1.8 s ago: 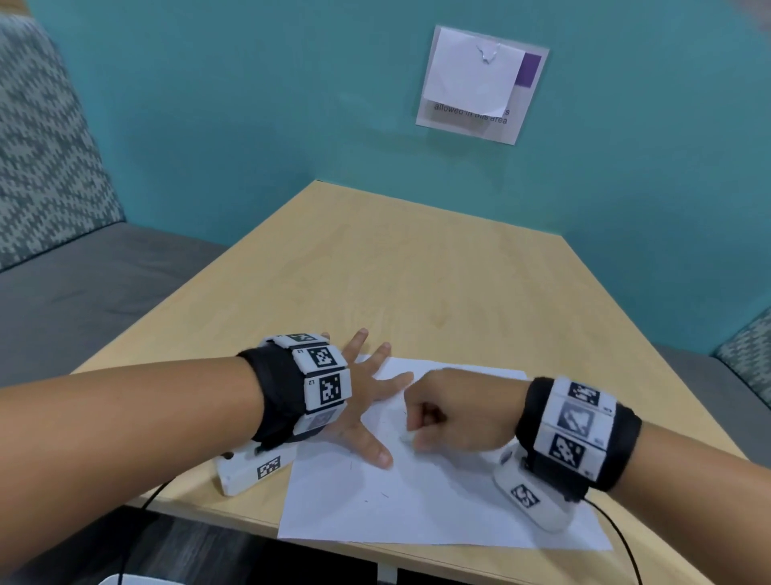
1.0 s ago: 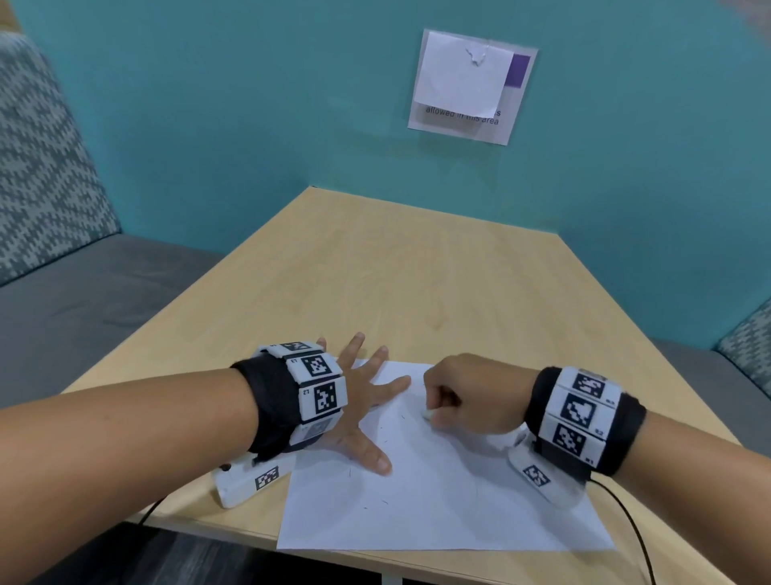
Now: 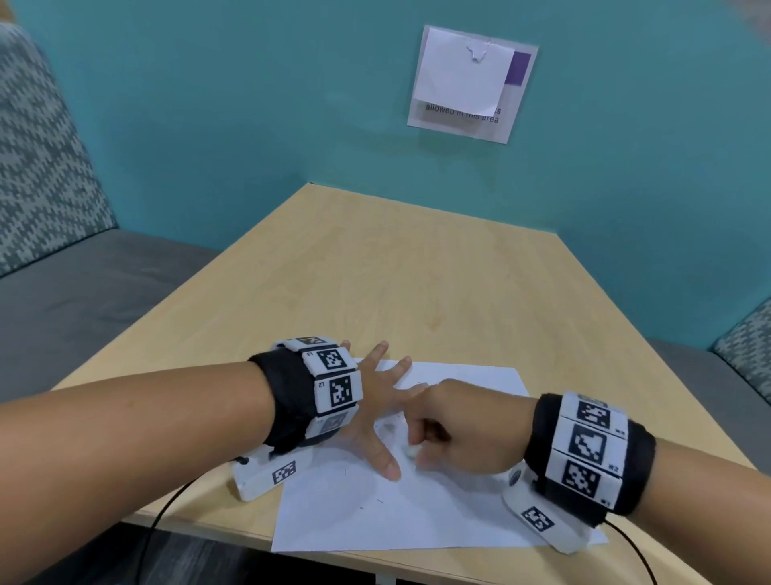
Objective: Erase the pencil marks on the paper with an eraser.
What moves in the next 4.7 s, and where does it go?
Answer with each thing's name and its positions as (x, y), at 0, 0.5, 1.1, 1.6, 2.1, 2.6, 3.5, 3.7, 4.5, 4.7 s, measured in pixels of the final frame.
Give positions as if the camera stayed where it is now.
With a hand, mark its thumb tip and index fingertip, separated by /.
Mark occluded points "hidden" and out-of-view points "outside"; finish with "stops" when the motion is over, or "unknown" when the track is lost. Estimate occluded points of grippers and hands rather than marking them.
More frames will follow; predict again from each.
small white eraser: (413, 451) (429, 432) (438, 411) (444, 402) (432, 417) (428, 411) (433, 453) (445, 417) (446, 433) (446, 441)
left hand: (395, 475)/(435, 385) (396, 474)/(433, 381) (397, 475)/(428, 381) (395, 476)/(427, 381) (395, 476)/(426, 381) (395, 475)/(428, 381) (419, 485)/(455, 386) (413, 477)/(453, 383) (409, 478)/(448, 381) (409, 477)/(447, 380)
right hand: (417, 451)/(419, 443) (433, 431)/(438, 426) (442, 412)/(449, 411) (445, 406)/(452, 403) (437, 414)/(443, 411) (431, 407)/(437, 403) (440, 452)/(444, 452) (451, 422)/(455, 418) (451, 430)/(460, 429) (455, 440)/(467, 434)

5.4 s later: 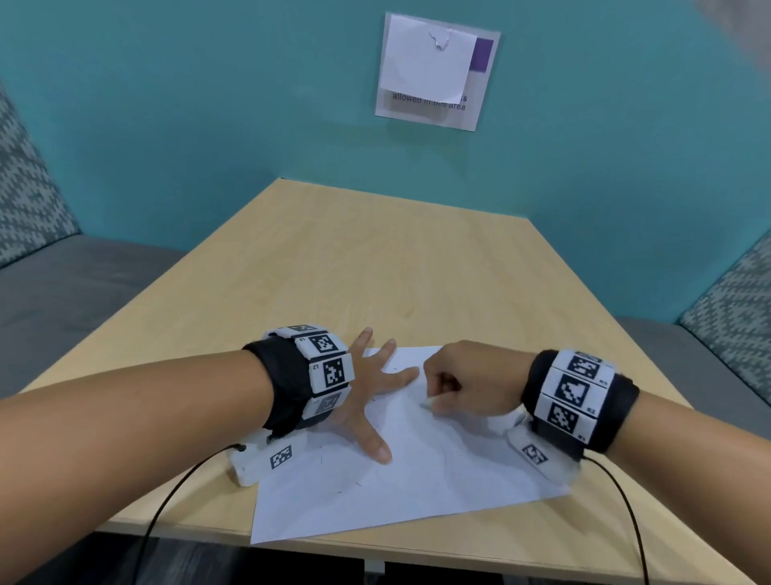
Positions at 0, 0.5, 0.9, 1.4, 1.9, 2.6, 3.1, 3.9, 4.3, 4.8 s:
small white eraser: (428, 402) (427, 403) (400, 423) (382, 468) (401, 445) (433, 413) (421, 435) (422, 421) (417, 439) (422, 452)
left hand: (385, 462)/(416, 367) (390, 453)/(414, 359) (360, 497)/(394, 389) (361, 493)/(398, 394) (362, 493)/(394, 383) (368, 490)/(403, 386) (385, 497)/(432, 400) (385, 495)/(433, 398) (384, 495)/(433, 401) (385, 494)/(433, 393)
right hand: (432, 404)/(440, 401) (429, 404)/(436, 399) (403, 419)/(407, 413) (385, 465)/(387, 459) (408, 450)/(415, 443) (435, 415)/(442, 409) (424, 442)/(432, 436) (425, 426)/(431, 422) (423, 438)/(427, 432) (428, 456)/(432, 451)

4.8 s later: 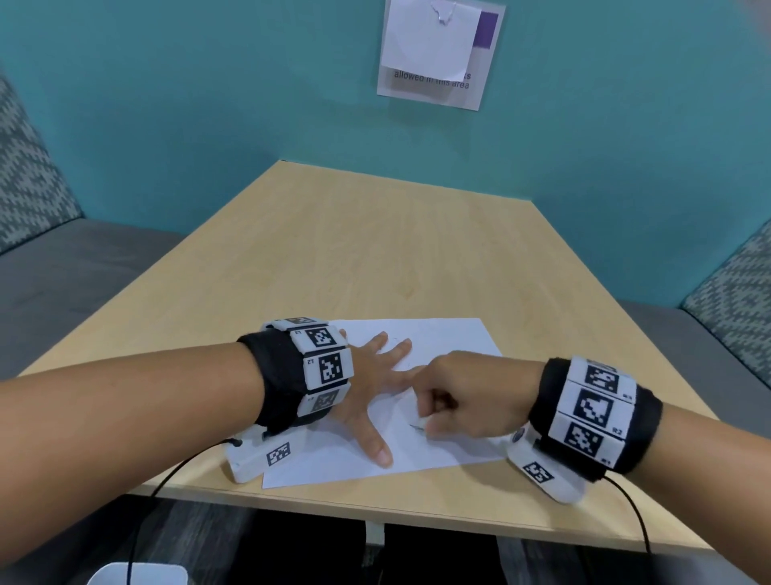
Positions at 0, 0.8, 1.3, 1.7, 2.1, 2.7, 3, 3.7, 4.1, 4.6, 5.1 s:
small white eraser: (420, 423) (416, 437) (433, 390) (437, 389) (430, 397) (428, 401) (431, 422) (432, 441) (442, 399) (440, 423) (432, 444)
right hand: (426, 427)/(431, 422) (415, 439)/(420, 431) (434, 395)/(439, 390) (439, 391)/(445, 385) (435, 404)/(440, 399) (431, 400)/(438, 395) (433, 426)/(440, 418) (433, 440)/(438, 433) (445, 403)/(451, 397) (443, 423)/(451, 417) (439, 439)/(443, 432)

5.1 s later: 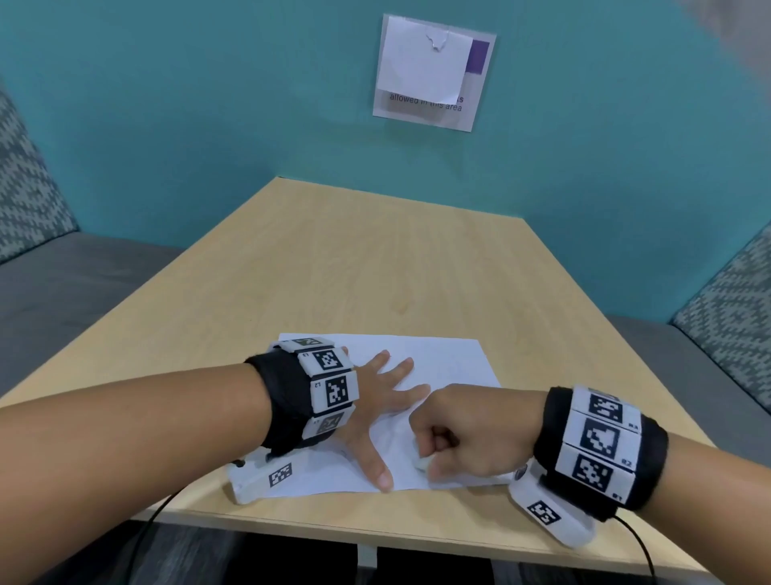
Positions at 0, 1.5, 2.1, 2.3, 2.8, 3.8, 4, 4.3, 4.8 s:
white sheet of paper: (384, 409) (364, 448) (365, 450) (365, 450) (360, 452) (363, 448) stops
small white eraser: (424, 463) (413, 369) (391, 397) (399, 375) (413, 391) (417, 391) (405, 411) (405, 412) (417, 392)
left hand: (382, 488)/(431, 383) (387, 427)/(398, 350) (386, 434)/(399, 362) (385, 432)/(398, 356) (382, 441)/(398, 361) (398, 438)/(422, 358) (398, 436)/(423, 361) (399, 437)/(424, 364) (397, 436)/(418, 358)
right hand: (431, 458)/(435, 451) (417, 370)/(422, 369) (396, 396)/(405, 390) (402, 379)/(410, 373) (413, 395)/(421, 388) (418, 394)/(425, 390) (412, 412)/(419, 407) (407, 414)/(413, 407) (419, 393)/(426, 387)

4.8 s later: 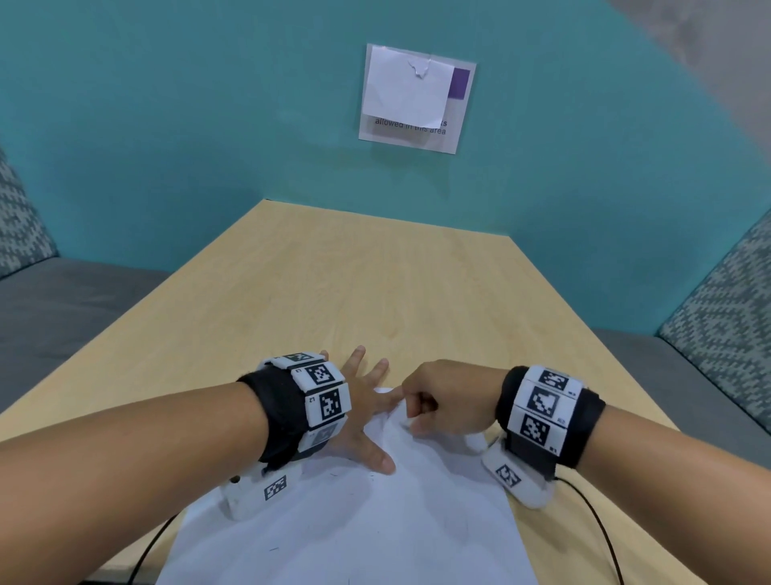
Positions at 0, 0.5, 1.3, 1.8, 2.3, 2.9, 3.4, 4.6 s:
small white eraser: (410, 422) (425, 406) (424, 428) (438, 412) (437, 423) (439, 427) (447, 417) (424, 451)
left hand: (390, 470)/(409, 385) (392, 469)/(410, 382) (400, 480)/(426, 386) (400, 481)/(421, 386) (417, 478)/(443, 396) (414, 480)/(442, 392) (415, 480)/(439, 389) (389, 511)/(413, 403)
right hand: (412, 423)/(419, 417) (426, 410)/(434, 403) (429, 430)/(436, 425) (437, 419)/(443, 415) (439, 428)/(448, 422) (441, 429)/(447, 424) (449, 423)/(456, 419) (427, 452)/(434, 446)

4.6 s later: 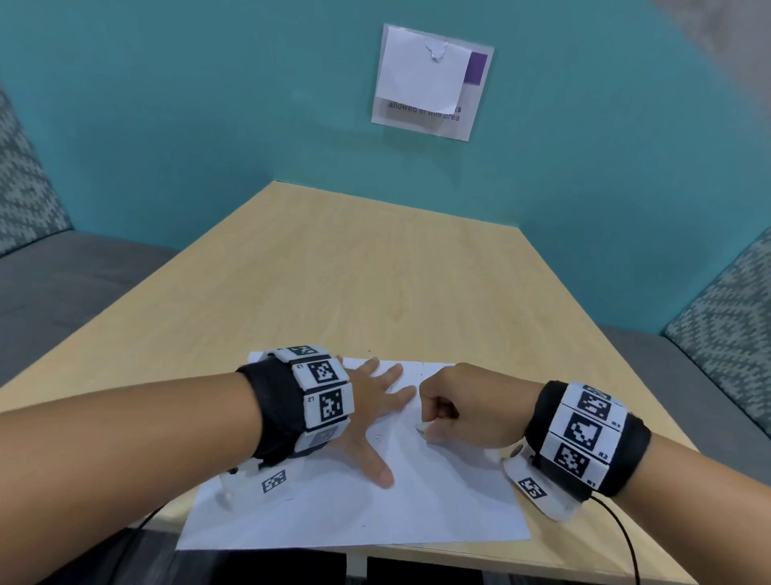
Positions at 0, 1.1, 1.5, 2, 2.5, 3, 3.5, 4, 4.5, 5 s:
white sheet of paper: (358, 441) (357, 439) (357, 439) (357, 438) (352, 424) stops
small white eraser: (423, 427) (424, 412) (427, 415) (437, 414) (446, 409) (431, 433) (433, 414) (447, 421) (444, 430) (437, 436)
left hand: (387, 481)/(415, 383) (388, 479)/(415, 383) (387, 477)/(413, 380) (388, 477)/(412, 380) (398, 476)/(425, 381) (410, 478)/(444, 394) (411, 479)/(445, 394) (411, 479)/(444, 384) stops
right hand: (426, 429)/(433, 424) (427, 418)/(435, 412) (430, 418)/(438, 413) (439, 419)/(447, 410) (448, 412)/(455, 406) (435, 433)/(440, 427) (438, 422)/(446, 416) (448, 423)/(455, 422) (448, 431)/(457, 426) (442, 435)/(450, 435)

